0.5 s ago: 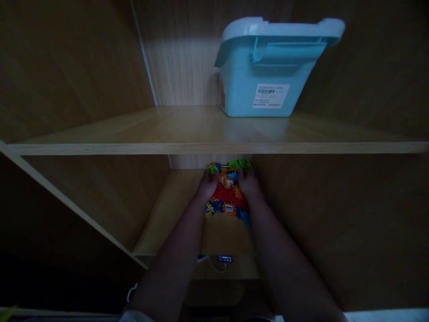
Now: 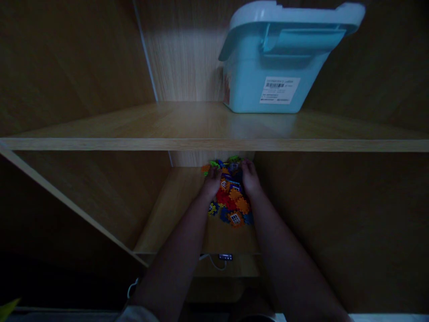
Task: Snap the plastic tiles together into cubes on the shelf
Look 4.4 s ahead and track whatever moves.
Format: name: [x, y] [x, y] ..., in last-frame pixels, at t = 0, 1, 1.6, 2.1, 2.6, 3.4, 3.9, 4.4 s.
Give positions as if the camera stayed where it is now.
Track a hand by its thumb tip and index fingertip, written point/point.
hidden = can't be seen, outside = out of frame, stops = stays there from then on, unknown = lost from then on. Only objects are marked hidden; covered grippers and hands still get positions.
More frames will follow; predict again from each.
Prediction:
pile of colorful plastic tiles: [231, 194] [233, 184] [224, 180] [230, 179] [227, 183] stops
right hand: [244, 162]/[242, 160] [237, 203]/[250, 189] [233, 182]/[246, 169] [243, 171]/[241, 166] [217, 201]/[221, 175] [229, 180]/[228, 179] [245, 175]/[245, 170] [229, 182]/[225, 179]

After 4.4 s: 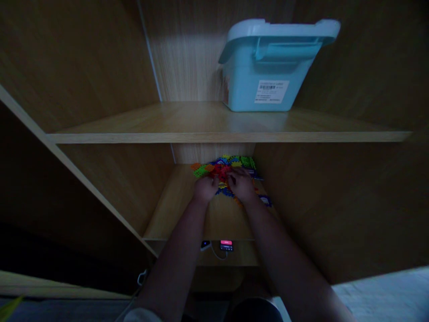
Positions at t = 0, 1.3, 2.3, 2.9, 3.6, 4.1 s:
red square tile: hidden hidden hidden [207, 170] [192, 191] [193, 192]
right hand: [230, 177]/[226, 174] [247, 172]/[244, 164] [228, 174]/[227, 168] [247, 167]/[243, 166] [241, 172]/[240, 173] [241, 185]/[244, 182]

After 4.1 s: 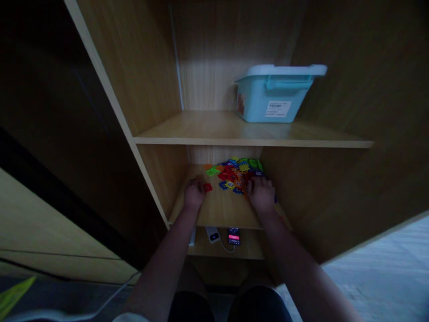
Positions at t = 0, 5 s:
right hand: [250, 182]/[252, 180] [238, 211]/[235, 202]

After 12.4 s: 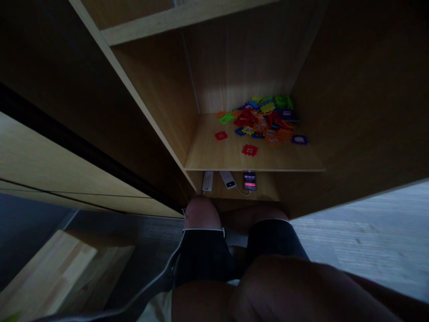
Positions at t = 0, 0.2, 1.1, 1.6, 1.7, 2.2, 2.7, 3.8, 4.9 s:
red square tile: [221, 135] [221, 135] [220, 137] [234, 149] stops
red square tile: [249, 150] [249, 150] [248, 151] [242, 141] [239, 143] [235, 147] stops

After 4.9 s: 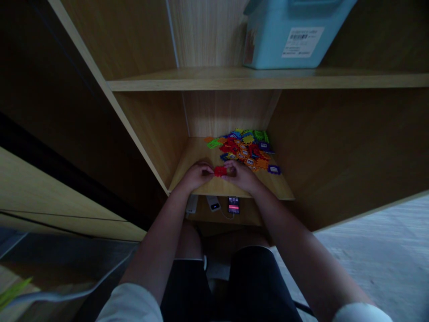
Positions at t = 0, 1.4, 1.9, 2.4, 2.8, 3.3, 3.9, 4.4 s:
red square tile: hidden hidden hidden [251, 158] [237, 170] stops
left hand: [213, 175]/[214, 176] [211, 174]/[213, 175] [209, 170]/[211, 172] [209, 169]/[211, 170] [210, 163]/[212, 164] stops
right hand: [223, 177]/[224, 166] [235, 163]/[235, 162] [249, 160]/[251, 156] [251, 160]/[248, 155] [236, 171]/[235, 171] [234, 174]/[236, 167] [242, 172]/[237, 174] [233, 175]/[240, 170]

